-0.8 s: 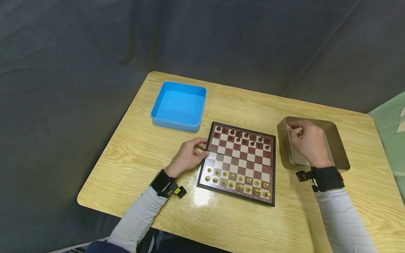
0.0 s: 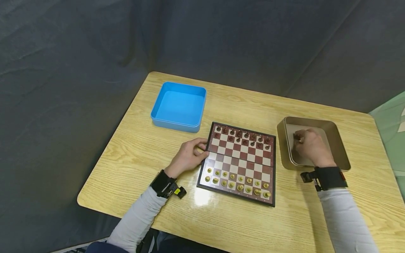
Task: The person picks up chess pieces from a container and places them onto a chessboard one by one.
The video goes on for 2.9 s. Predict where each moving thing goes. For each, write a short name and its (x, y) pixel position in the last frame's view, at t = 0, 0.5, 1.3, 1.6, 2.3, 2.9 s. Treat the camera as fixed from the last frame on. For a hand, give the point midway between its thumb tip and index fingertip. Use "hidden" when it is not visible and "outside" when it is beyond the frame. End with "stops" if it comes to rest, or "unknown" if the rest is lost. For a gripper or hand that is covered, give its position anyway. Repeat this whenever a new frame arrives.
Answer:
dark chess pawn: (297, 137) (295, 144) (297, 138) (297, 132) (279, 126) (250, 125)
right hand: (300, 139) (301, 142) (303, 137) (304, 132) (287, 126) (259, 125)

